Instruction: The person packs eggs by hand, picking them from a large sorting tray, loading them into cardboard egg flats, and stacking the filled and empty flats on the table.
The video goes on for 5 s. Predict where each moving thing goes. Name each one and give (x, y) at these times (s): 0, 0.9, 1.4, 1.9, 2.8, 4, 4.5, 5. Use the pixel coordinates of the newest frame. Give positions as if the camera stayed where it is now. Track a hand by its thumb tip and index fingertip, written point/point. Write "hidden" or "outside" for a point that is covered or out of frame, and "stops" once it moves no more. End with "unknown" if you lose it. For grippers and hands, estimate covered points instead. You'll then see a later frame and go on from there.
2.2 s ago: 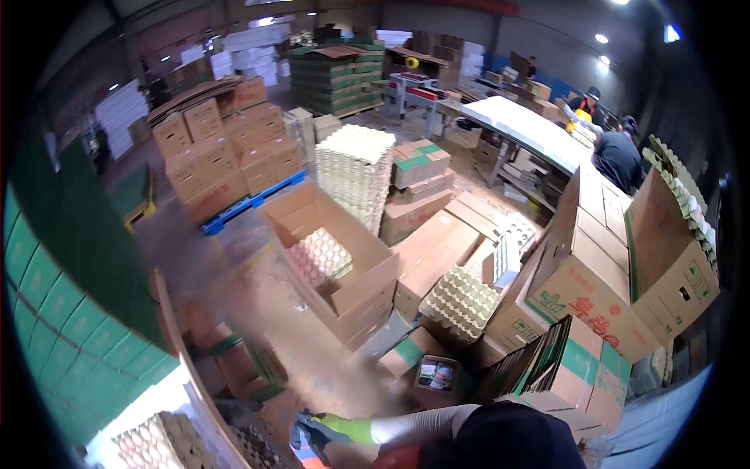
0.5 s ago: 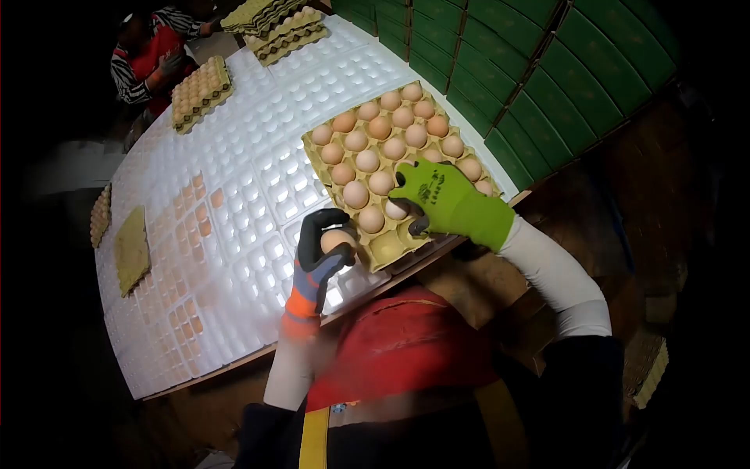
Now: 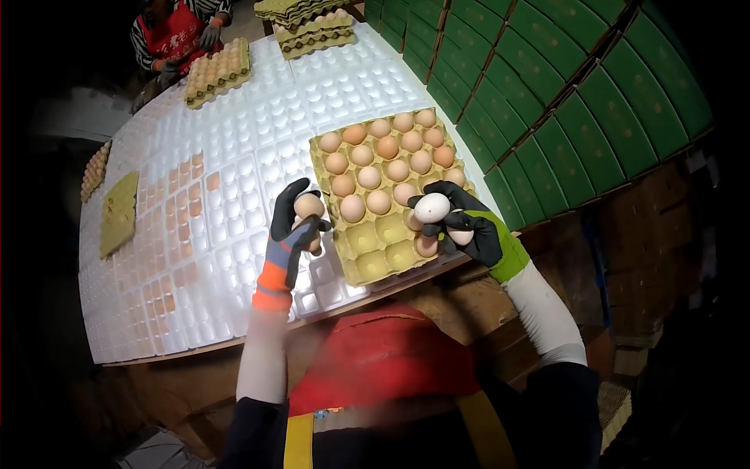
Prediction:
handful of brown eggs: (309, 217) (250, 277) (179, 313) (191, 304) hidden hidden hidden hidden
handful of pale eggs: (443, 218) (355, 197) (183, 289) (190, 297) hidden hidden hidden hidden
handful of brown eggs: hidden hidden hidden hidden (417, 216) (363, 198) (164, 346) (175, 344)
handful of brown eggs: hidden hidden hidden hidden (481, 197) (409, 155) (175, 317) (181, 336)
left hand: (323, 219)/(314, 187) (240, 275)/(244, 260) (185, 313)/(172, 304) (199, 309)/(188, 293) (429, 254)/(429, 228) (359, 210)/(345, 194) (165, 345)/(159, 346) (168, 347)/(167, 340)
right hand: (448, 211)/(426, 189) (359, 220)/(344, 187) (192, 296)/(185, 283) (197, 305)/(187, 293) (478, 213)/(476, 181) (411, 157)/(399, 146) (179, 324)/(175, 309) (183, 343)/(173, 336)

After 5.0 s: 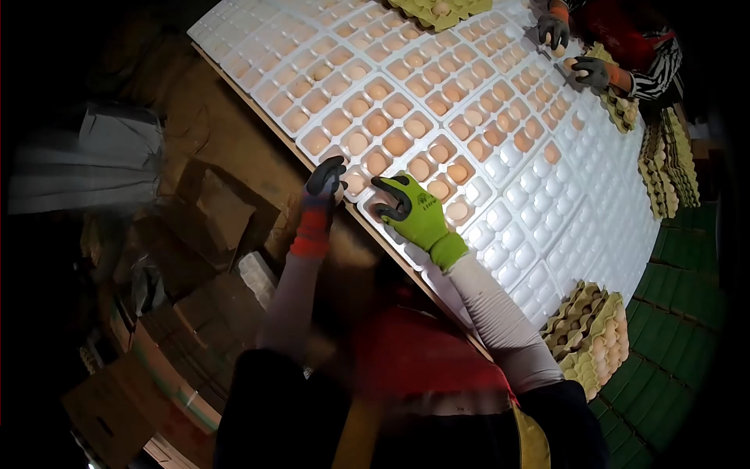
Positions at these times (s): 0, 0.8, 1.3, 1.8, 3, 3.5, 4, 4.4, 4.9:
handful of brown eggs: hidden hidden (587, 428) (599, 414) (606, 328) (549, 174) (560, 186) hidden hidden
handful of brown eggs: hidden hidden hidden (617, 378) (545, 232) (509, 160) hidden hidden hidden
left hand: (343, 177)/(343, 163) (492, 265)/(504, 251) (596, 391)/(611, 385) (613, 385)/(624, 368) (550, 248)/(550, 224) (510, 174)/(512, 158) (497, 190)/(513, 176) (607, 305)/(623, 297) (618, 328)/(632, 314)
right hand: (376, 211)/(372, 185) (587, 411)/(601, 403) (579, 431)/(596, 418) (594, 414)/(607, 401) (609, 339)/(610, 314) (548, 174)/(548, 162) (552, 188)/(562, 172) (625, 364)/(638, 354) (601, 376)/(621, 359)

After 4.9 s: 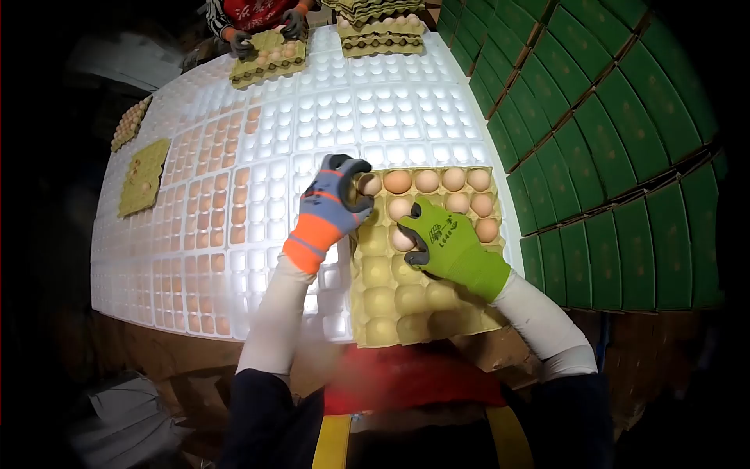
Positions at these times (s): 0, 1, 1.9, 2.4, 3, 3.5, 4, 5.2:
handful of brown eggs: (369, 184) (277, 201) (263, 138) hidden hidden hidden hidden hidden
handful of brown eggs: (404, 237) (317, 173) (273, 137) hidden hidden hidden hidden hidden
handful of brown eggs: hidden hidden hidden (385, 178) (458, 180) (455, 185) (475, 146) (260, 203)
handful of brown eggs: hidden hidden hidden (444, 215) (495, 227) (507, 199) (529, 160) (264, 190)
left hand: (366, 200)/(360, 168) (287, 208)/(277, 191) (266, 140)/(266, 127) (286, 156)/(292, 142) (456, 182)/(466, 165) (460, 193)/(460, 168) (479, 175)/(472, 154) (264, 211)/(263, 195)
right hand: (423, 251)/(415, 208) (335, 179)/(328, 159) (274, 132)/(272, 125) (396, 160)/(393, 131) (505, 241)/(506, 209) (502, 208)/(503, 183) (538, 159)/(528, 149) (264, 202)/(264, 192)

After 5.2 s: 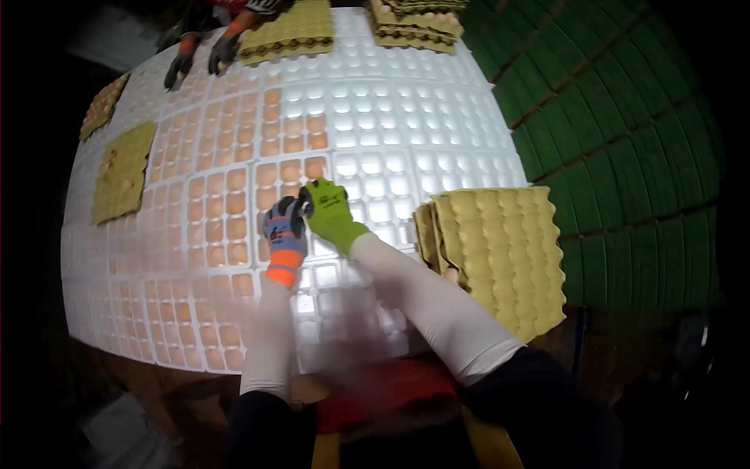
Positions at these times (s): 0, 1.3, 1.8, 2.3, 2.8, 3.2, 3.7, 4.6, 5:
yellow-green cardboard egg flat: (502, 258) (189, 301) stops
handful of brown eggs: hidden hidden (481, 329) (486, 305) (512, 259) (491, 278) (506, 275) (311, 236) hidden
handful of brown eggs: hidden hidden hidden (466, 309) (460, 308) (455, 276) (450, 230) (262, 303) hidden
left hand: (302, 219)/(302, 200) (194, 352)/(180, 353) (457, 353)/(467, 323) (471, 340)/(464, 318) (449, 312)/(453, 294) (454, 301)/(454, 268) (455, 256)/(454, 232) (272, 302)/(264, 290) (303, 274)/(303, 252)
right hand: (305, 209)/(303, 196) (246, 333)/(245, 293) (487, 335)/(488, 317) (490, 314)/(491, 286) (531, 260)/(508, 240) (511, 273)/(493, 254) (531, 273)/(508, 264) (307, 246)/(303, 226) (374, 289)/(367, 269)

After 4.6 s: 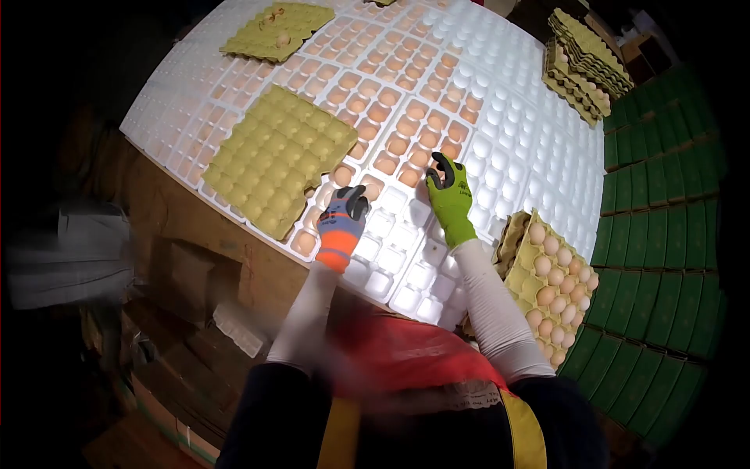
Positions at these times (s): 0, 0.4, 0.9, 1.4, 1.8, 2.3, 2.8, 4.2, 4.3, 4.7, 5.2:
handful of brown eggs: hidden hidden (539, 316) (530, 340) (554, 265) (421, 236) (366, 239) hidden hidden hidden hidden
handful of brown eggs: hidden hidden (555, 357) (562, 326) (591, 317) (539, 301) (390, 226) hidden hidden hidden hidden
handful of pale eggs: hidden hidden hidden hidden hidden hidden hidden (560, 344) (567, 340) (566, 313) (522, 286)
handful of pale eggs: hidden hidden hidden hidden hidden hidden hidden (578, 345) (585, 350) (581, 319) (580, 319)
left hand: (365, 202)/(365, 188) (400, 201)/(414, 184) (529, 328)/(542, 317) (520, 352)/(535, 331) (550, 272)/(566, 253) (429, 255)/(421, 229) (377, 248)/(373, 227) (561, 349)/(567, 335) (563, 349)/(574, 333) (567, 322)/(579, 303) (517, 301)/(518, 273)
right hand: (427, 179)/(433, 162) (490, 227)/(496, 208) (548, 361)/(558, 349) (550, 349)/(566, 323) (590, 325)/(586, 296) (531, 313)/(541, 284) (392, 237)/(390, 219) (571, 355)/(585, 337) (581, 354)/(589, 335) (576, 331)/(589, 311) (568, 332)/(584, 304)

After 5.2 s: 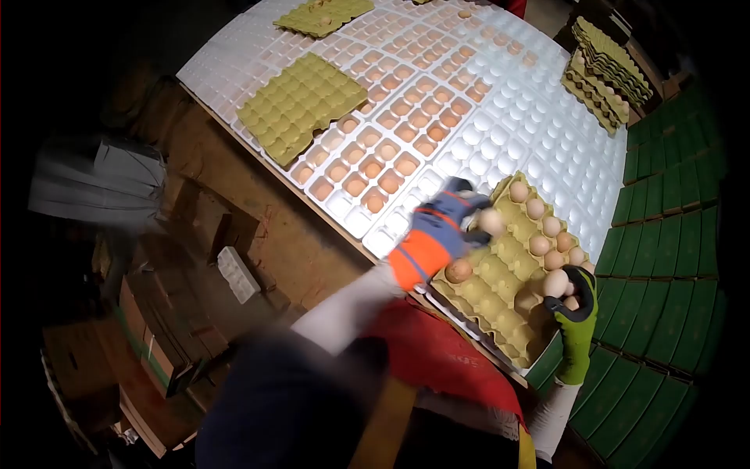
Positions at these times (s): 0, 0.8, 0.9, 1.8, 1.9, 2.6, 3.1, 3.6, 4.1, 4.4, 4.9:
handful of pale eggs: (486, 222) (398, 200) (402, 201) hidden hidden hidden hidden hidden hidden hidden hidden
handful of pale eggs: (560, 287) (429, 176) (429, 177) hidden hidden hidden hidden hidden hidden hidden hidden
handful of brown eggs: hidden hidden hidden (541, 236) (552, 242) (519, 159) (506, 136) (498, 99) hidden hidden hidden
handful of brown eggs: hidden hidden hidden (562, 265) (564, 264) (599, 234) (558, 190) (534, 118) hidden hidden hidden
handful of brown eggs: hidden hidden hidden hidden hidden hidden hidden hidden (583, 254) (573, 275) (582, 317)
left hand: (480, 240)/(481, 205) (399, 223)/(407, 204) (398, 224)/(410, 204) (531, 243)/(548, 228) (540, 257)/(555, 242) (524, 177)/(535, 157) (510, 147)/(513, 130) (503, 106)/(506, 100) (512, 138)/(525, 127) (572, 239)/(598, 227) (594, 271)/(600, 257)
right hand: (544, 300)/(566, 270) (426, 181)/(428, 166) (424, 181)/(427, 169) (556, 277)/(573, 257) (561, 276)/(581, 259) (598, 237)/(597, 218) (559, 193)/(560, 177) (528, 117)/(533, 112) (592, 178)/(591, 171) (563, 289)/(578, 272) (575, 320)/(583, 309)

